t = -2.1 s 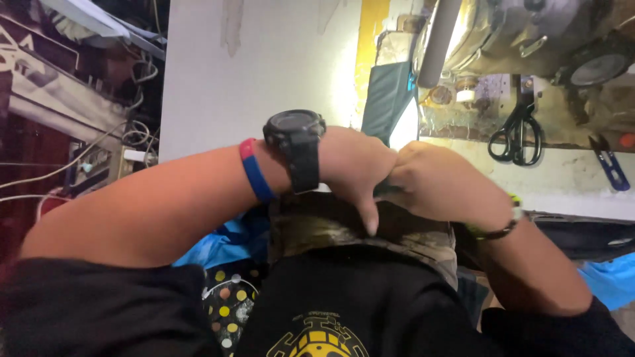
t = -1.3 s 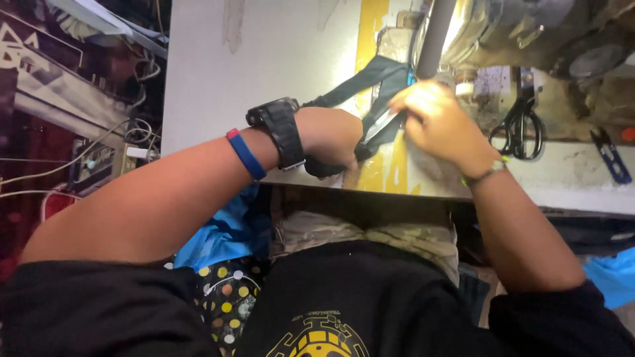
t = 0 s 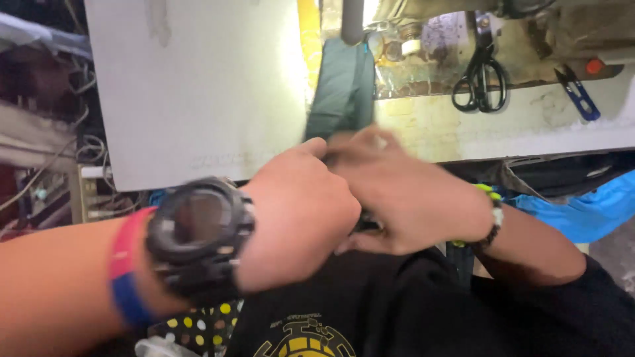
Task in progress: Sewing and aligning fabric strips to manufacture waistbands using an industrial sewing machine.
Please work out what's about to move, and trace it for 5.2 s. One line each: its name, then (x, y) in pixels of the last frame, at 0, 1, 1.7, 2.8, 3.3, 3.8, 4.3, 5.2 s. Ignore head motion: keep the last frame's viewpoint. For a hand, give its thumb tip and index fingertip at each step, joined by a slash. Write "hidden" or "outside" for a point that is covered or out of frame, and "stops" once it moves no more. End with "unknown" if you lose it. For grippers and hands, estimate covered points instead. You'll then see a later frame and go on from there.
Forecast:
dark gray fabric waistband loop: (339, 114) (362, 123) (353, 128) (315, 119) (307, 113) (308, 121) (331, 124) (317, 136)
left hand: (313, 223)/(304, 240) (305, 76)/(293, 81) (324, 216)/(321, 198) (284, 189)/(276, 180) (264, 175)/(258, 158) (279, 165)/(251, 167) (311, 199)/(293, 191) (280, 219)/(272, 230)
right hand: (356, 213)/(344, 199) (355, 209)/(373, 203) (361, 251)/(388, 234) (342, 140)/(327, 135) (335, 144)/(322, 138) (331, 162)/(323, 159) (355, 151)/(335, 150) (343, 198)/(331, 177)

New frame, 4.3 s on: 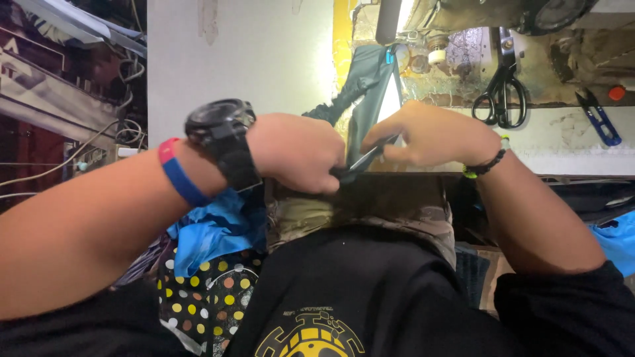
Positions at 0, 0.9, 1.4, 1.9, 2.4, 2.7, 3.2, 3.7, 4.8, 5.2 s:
dark gray fabric waistband loop: (362, 119) (348, 128) (360, 138) (365, 137) (384, 123) (378, 123) (375, 123) (378, 122) (370, 113) (371, 113)
left hand: (337, 186)/(319, 178) (304, 203)/(295, 213) (329, 241)/(324, 256) (372, 154)/(342, 167) (397, 104)/(392, 113) (372, 109)/(369, 120) (373, 108)/(368, 121) (372, 106)/(367, 120) (368, 77)/(360, 90) (364, 82)/(359, 85)
right hand: (382, 148)/(362, 146) (367, 187)/(358, 166) (422, 126)/(411, 138) (353, 174)/(350, 181) (400, 109)/(402, 125) (399, 114)/(396, 125) (398, 116)/(393, 126) (399, 119)/(396, 127) (404, 133)/(379, 118) (405, 142)/(379, 120)

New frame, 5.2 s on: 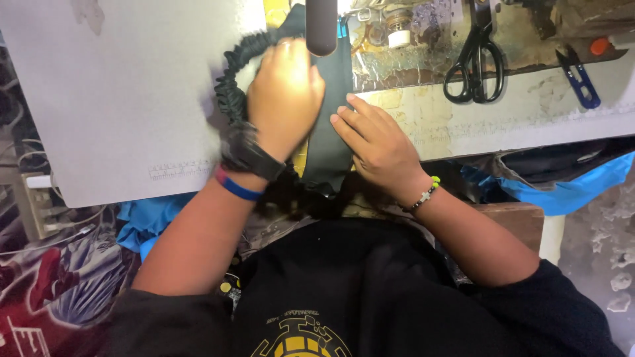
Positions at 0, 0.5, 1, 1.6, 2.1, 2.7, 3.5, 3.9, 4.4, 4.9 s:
dark gray fabric waistband loop: (325, 111) (319, 126) (322, 117) (317, 86) (311, 110) (326, 120) (328, 111) (327, 100) (323, 110) (325, 125)
left hand: (312, 71)/(306, 76) (324, 96)/(333, 73) (323, 87)/(332, 73) (321, 42)/(320, 36) (296, 215)/(283, 211) (332, 96)/(306, 126) (327, 111)/(322, 123) (323, 103)/(320, 120) (317, 76)/(308, 94) (322, 90)/(330, 77)
right hand: (370, 141)/(336, 120) (350, 136)/(330, 120) (354, 124)/(333, 111) (355, 86)/(331, 64) (359, 75)/(331, 60) (324, 169)/(328, 176) (357, 115)/(359, 123) (360, 108)/(363, 113) (368, 139)/(332, 127) (362, 147)/(333, 130)

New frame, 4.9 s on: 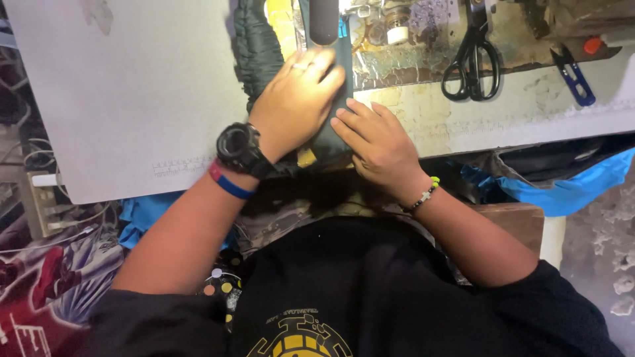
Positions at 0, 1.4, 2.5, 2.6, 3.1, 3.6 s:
dark gray fabric waistband loop: (327, 119) (307, 101) (329, 104) (332, 109) (333, 114) (327, 109)
left hand: (324, 85)/(332, 73) (311, 131)/(271, 133) (332, 66)/(309, 52) (337, 71)/(318, 71) (328, 105)/(319, 118) (327, 91)/(329, 106)
right hand: (363, 141)/(335, 124) (357, 72)/(329, 58) (344, 130)/(352, 142) (347, 128)/(361, 144) (365, 122)/(364, 95) (358, 134)/(338, 125)

